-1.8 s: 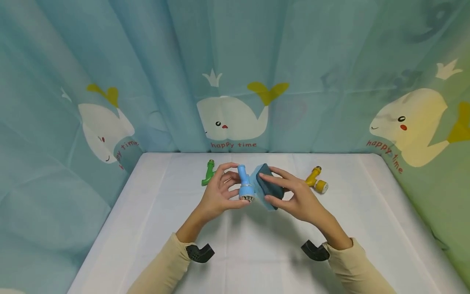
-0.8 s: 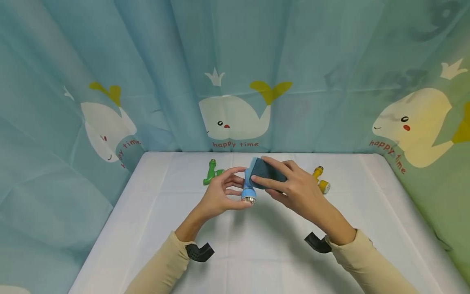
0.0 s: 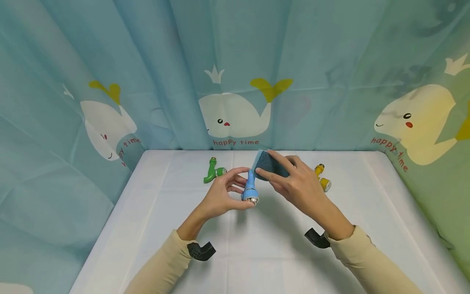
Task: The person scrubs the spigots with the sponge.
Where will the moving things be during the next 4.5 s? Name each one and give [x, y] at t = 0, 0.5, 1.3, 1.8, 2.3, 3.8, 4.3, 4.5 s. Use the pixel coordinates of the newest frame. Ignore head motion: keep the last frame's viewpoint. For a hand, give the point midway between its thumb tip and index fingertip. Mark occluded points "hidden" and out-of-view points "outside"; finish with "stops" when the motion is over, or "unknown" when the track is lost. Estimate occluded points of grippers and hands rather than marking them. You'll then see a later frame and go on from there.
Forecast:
blue spigot: [250, 187] [250, 185] [244, 180] [241, 171] [238, 165] [237, 169] [242, 180] [242, 180]
blue sponge: [269, 166] [263, 182] [267, 185] [269, 175] [255, 181] [256, 177] [262, 172] [263, 177]
left hand: [251, 187] [248, 184] [242, 180] [237, 173] [232, 167] [233, 170] [239, 179] [240, 181]
right hand: [262, 182] [262, 182] [261, 184] [271, 169] [266, 169] [260, 174] [255, 177] [255, 180]

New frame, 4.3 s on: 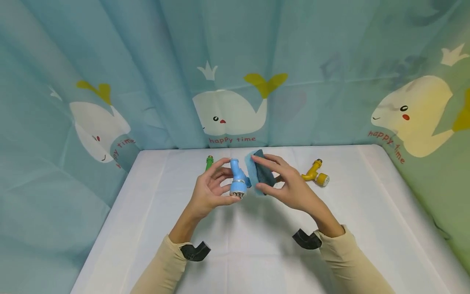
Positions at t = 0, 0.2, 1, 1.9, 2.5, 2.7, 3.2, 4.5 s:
blue sponge: [259, 171] [260, 176] [273, 182] [281, 183] [255, 191] [255, 189] [257, 184] [258, 183]
right hand: [252, 176] [252, 179] [269, 182] [277, 184] [253, 192] [248, 196] [250, 192] [250, 186]

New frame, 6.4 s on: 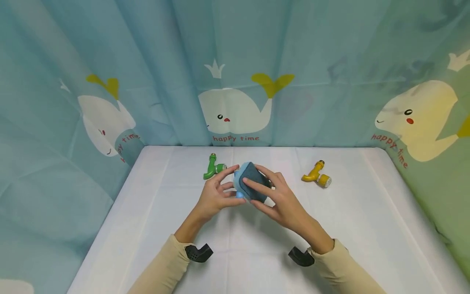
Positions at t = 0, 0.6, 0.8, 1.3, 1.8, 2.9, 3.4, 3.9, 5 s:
blue spigot: [239, 191] [240, 186] [239, 183] [230, 189] [230, 191] [231, 191] [226, 188] [233, 188] [242, 193]
blue sponge: [252, 183] [259, 179] [267, 172] [263, 176] [259, 181] [253, 185] [266, 184] [273, 185] [261, 169]
left hand: [242, 183] [241, 184] [233, 176] [235, 181] [237, 189] [237, 185] [229, 178] [235, 183] [247, 183]
right hand: [251, 190] [254, 191] [261, 183] [260, 184] [253, 188] [253, 188] [265, 187] [271, 187] [256, 181]

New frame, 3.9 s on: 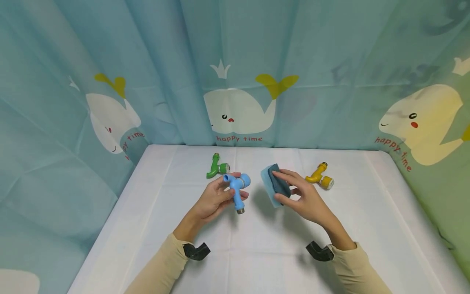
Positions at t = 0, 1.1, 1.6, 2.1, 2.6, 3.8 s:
blue spigot: [236, 187] [245, 192] [245, 192] [244, 196] [241, 183] [242, 180]
blue sponge: [275, 185] [265, 169] [263, 173] [259, 174] [281, 171] [290, 173]
left hand: [238, 182] [250, 182] [251, 182] [250, 181] [244, 178] [237, 172]
right hand: [274, 186] [259, 181] [260, 181] [258, 182] [275, 179] [287, 180]

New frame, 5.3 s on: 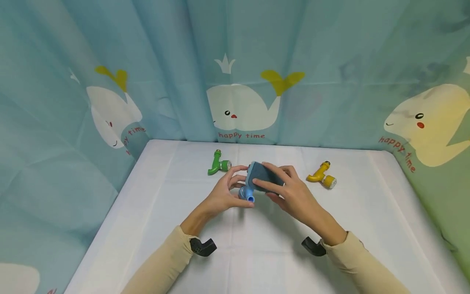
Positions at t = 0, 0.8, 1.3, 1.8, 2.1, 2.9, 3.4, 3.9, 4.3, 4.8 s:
blue spigot: [248, 193] [241, 199] [267, 176] [275, 172] [278, 179] stops
green spigot: [217, 163] [217, 163] [217, 163] [217, 163] [217, 163] [233, 159] [261, 173] [256, 167] [254, 156] [246, 173]
blue sponge: [264, 178] [264, 177] [320, 160] [317, 173] [320, 175] [311, 181] [267, 167] [258, 174] [255, 174] [264, 171]
left hand: [251, 186] [253, 188] [274, 173] [278, 174] [243, 153] [229, 151] [244, 163] [243, 163] [243, 164] [238, 163]
right hand: [260, 192] [264, 186] [318, 162] [321, 168] [323, 170] [313, 177] [269, 168] [257, 178] stops

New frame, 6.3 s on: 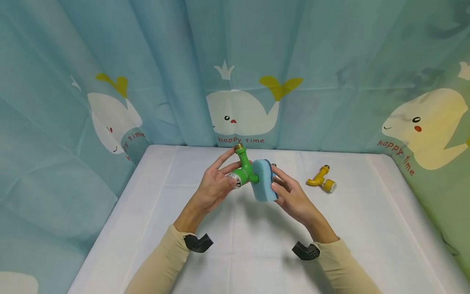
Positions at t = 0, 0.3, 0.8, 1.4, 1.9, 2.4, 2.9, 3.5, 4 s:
green spigot: [245, 170] [243, 170] [239, 169] [234, 164] [237, 163] [242, 175] [244, 180] [242, 178] [241, 188]
blue sponge: [264, 180] [263, 182] [262, 183] [261, 174] [259, 171] [264, 169] [260, 175] [265, 175] [258, 174]
left hand: [235, 163] [234, 164] [232, 164] [228, 158] [230, 160] [241, 172] [245, 176] [246, 179] [249, 181]
right hand: [270, 175] [269, 175] [264, 180] [253, 180] [252, 176] [256, 180] [256, 187] [261, 185] [256, 186]

